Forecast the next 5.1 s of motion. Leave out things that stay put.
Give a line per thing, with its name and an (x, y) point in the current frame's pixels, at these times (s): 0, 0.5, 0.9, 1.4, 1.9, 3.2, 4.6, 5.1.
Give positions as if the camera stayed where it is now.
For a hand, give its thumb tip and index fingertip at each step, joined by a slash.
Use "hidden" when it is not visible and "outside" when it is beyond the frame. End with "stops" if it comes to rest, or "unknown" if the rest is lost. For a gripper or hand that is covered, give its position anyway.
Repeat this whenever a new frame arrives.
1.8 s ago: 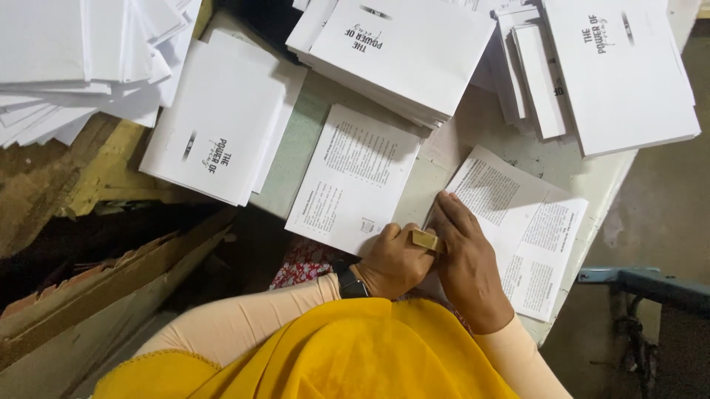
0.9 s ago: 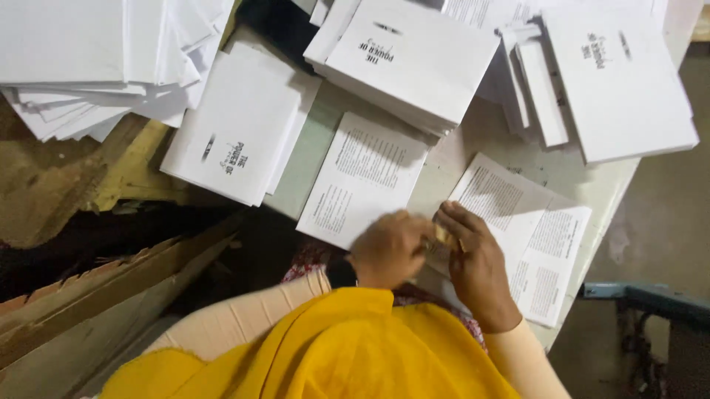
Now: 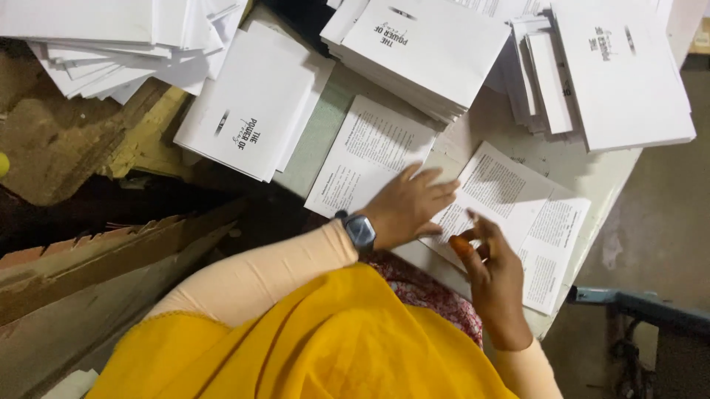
flat gold folding tool: (470, 242) (441, 214) (487, 144) (468, 186) (450, 258) (536, 261) (591, 278) (595, 300)
folded printed sheet with black illustration: (487, 213) (487, 210) (488, 208) (485, 211) (488, 209) (502, 211) (437, 221) (440, 220)
left hand: (441, 231)/(455, 196) (427, 239)/(425, 240) (426, 241)/(423, 241) (451, 183)/(462, 182) (458, 179)/(457, 182) (500, 291)/(497, 291) (388, 230)/(396, 216) (393, 231)/(403, 214)
right hand: (451, 238)/(467, 210) (451, 215)/(456, 216) (496, 146)/(501, 151) (466, 192)/(464, 191) (418, 267)/(420, 260) (503, 277)/(517, 260) (551, 261)/(560, 257) (560, 277)/(569, 265)

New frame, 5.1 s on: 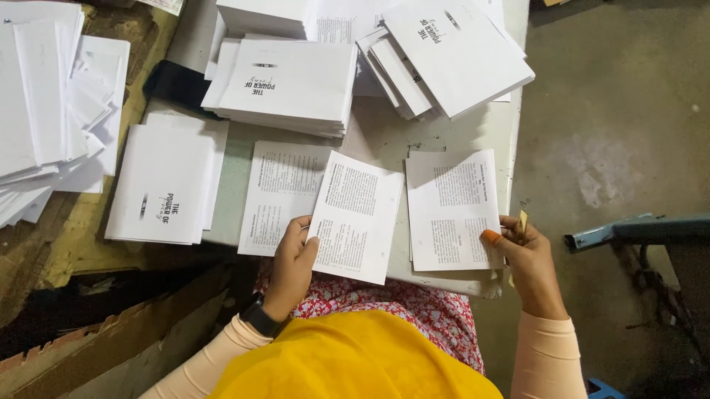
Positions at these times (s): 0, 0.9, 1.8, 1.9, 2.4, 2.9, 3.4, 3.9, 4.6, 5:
flat gold folding tool: (519, 242) (537, 240) (489, 249) (506, 249) (520, 245) (530, 238) (520, 243) (488, 242) (497, 167) (498, 224)
folded printed sheet with black illustration: (354, 217) (365, 211) (429, 227) (439, 221) (461, 224) (459, 216) (445, 219) stops
folded printed sheet with text blocks: (455, 212) (469, 220) hidden hidden hidden hidden hidden hidden hidden hidden
left hand: (314, 241)/(320, 223) (331, 238)/(332, 219) (416, 323)/(436, 269) (411, 305)/(430, 265) (404, 289)/(424, 267) (382, 278)/(399, 260) (455, 278)/(470, 266) (464, 282)/(478, 269) (464, 285)/(481, 269) (473, 215)/(483, 201)
right hand: (483, 232)/(491, 219) (502, 243)/(508, 228) (449, 247)/(450, 231) (464, 247)/(464, 230) (480, 243)/(487, 226) (485, 239)/(503, 235) (513, 235)/(521, 232) (486, 247)/(491, 238) (495, 173)/(502, 167) (503, 226)/(500, 221)

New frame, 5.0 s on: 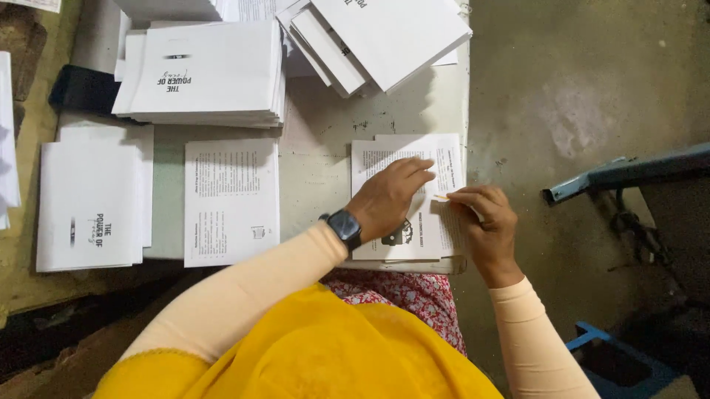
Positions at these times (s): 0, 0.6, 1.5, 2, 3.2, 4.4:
flat gold folding tool: (449, 199) (469, 230) (466, 238) (502, 222) (330, 227) (374, 215)
folded printed sheet with black illustration: (395, 199) (398, 197) (398, 204) (431, 194) (427, 199) (427, 199)
folded printed sheet with list text and small drawing: (232, 203) (232, 203) (232, 203) (232, 203) (233, 204) (329, 206)
left hand: (424, 193)/(433, 177) (424, 193)/(439, 177) (379, 254)/(380, 210) (291, 250)/(289, 225) (181, 271)/(171, 258) (285, 263)/(284, 258)
right hand: (455, 201)/(450, 197) (455, 232)/(446, 238) (435, 245)/(451, 230) (470, 234)/(486, 235) (325, 241)/(325, 237) (342, 231)/(358, 214)

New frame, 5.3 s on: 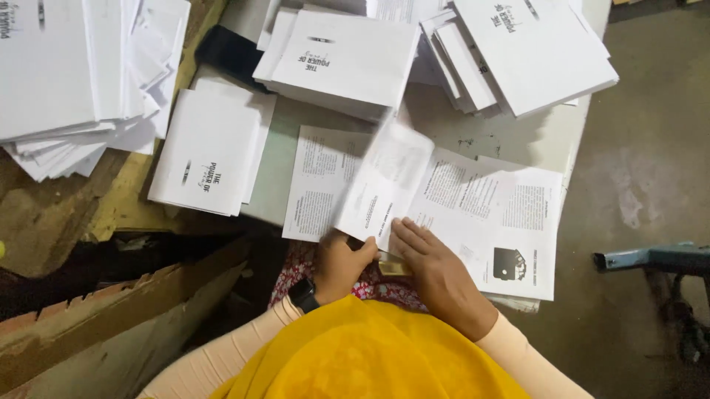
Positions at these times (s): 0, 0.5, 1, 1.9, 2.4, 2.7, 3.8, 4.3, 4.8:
flat gold folding tool: (395, 268) (458, 248) (521, 228) (495, 218) stops
folded printed sheet with list text and small drawing: (416, 199) (418, 194) (434, 199) (462, 214) stops
left hand: (381, 230)/(372, 239) (374, 237)/(364, 254) (410, 253)/(418, 246) (415, 260)/(430, 223) (414, 259)/(422, 216) (413, 260)/(422, 216) (415, 258)/(428, 218) stops
right hand: (410, 257)/(389, 236) (415, 220)/(397, 199) (518, 219)/(468, 223) (457, 232)/(480, 233) (457, 233)/(475, 235) (458, 232)/(475, 234) (446, 237)/(479, 229) stops

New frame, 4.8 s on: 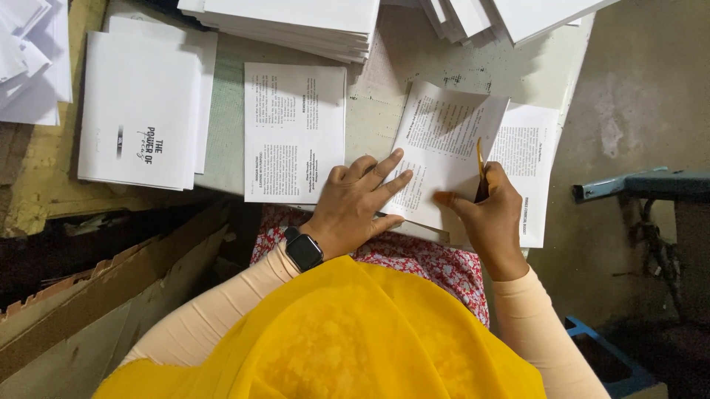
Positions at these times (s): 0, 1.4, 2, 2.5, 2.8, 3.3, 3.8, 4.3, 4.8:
flat gold folding tool: (480, 170) (398, 192) (390, 116) (387, 176) (378, 219) (423, 203) (395, 181) (426, 68) (391, 166)
left hand: (400, 218)/(411, 176) (394, 219)/(388, 200) (397, 215)/(387, 187) (370, 157)/(388, 145) (391, 143)/(401, 132) (390, 207)/(400, 138) (381, 208)/(379, 205) (379, 209)/(375, 205) (387, 161)/(404, 125)
right hand: (429, 192)/(464, 181) (410, 185)/(386, 158) (407, 109)/(391, 87) (394, 170)/(376, 155) (382, 212)/(366, 200) (403, 206)/(409, 175) (405, 181)/(407, 182) (438, 76)/(444, 81) (405, 174)/(394, 171)

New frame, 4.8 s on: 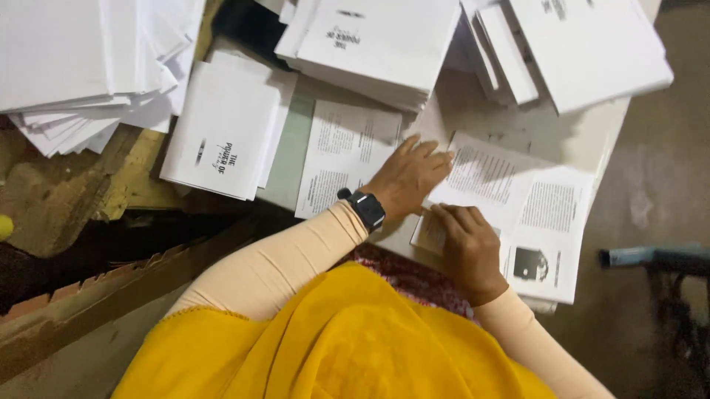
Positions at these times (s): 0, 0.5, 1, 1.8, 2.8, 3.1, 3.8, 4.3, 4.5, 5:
flat gold folding tool: (433, 207) (477, 239) (492, 241) (619, 289) (564, 218) (576, 179) (577, 280) (612, 305) (582, 279) (559, 271)
folded printed sheet with list text and small drawing: (474, 203) (476, 207) (487, 211) (537, 246) (522, 232) (519, 233) (522, 232) (541, 243) (523, 238) (521, 238)
left hand: (426, 203)/(447, 173) (411, 195)/(427, 172) (438, 236)/(435, 221) (409, 249)/(427, 232) (513, 299)/(540, 282) (515, 299)/(542, 282) (514, 277)/(524, 245) (495, 244)/(513, 223) (468, 245)/(461, 197) (482, 243)/(475, 222)
right hand: (445, 216)/(435, 212) (486, 259)/(485, 247) (493, 248)/(494, 244) (575, 267)/(598, 278) (565, 220)/(570, 219) (575, 185)/(579, 179) (557, 279)/(545, 275) (609, 313)/(612, 310) (554, 276)/(565, 265) (525, 271)/(534, 261)

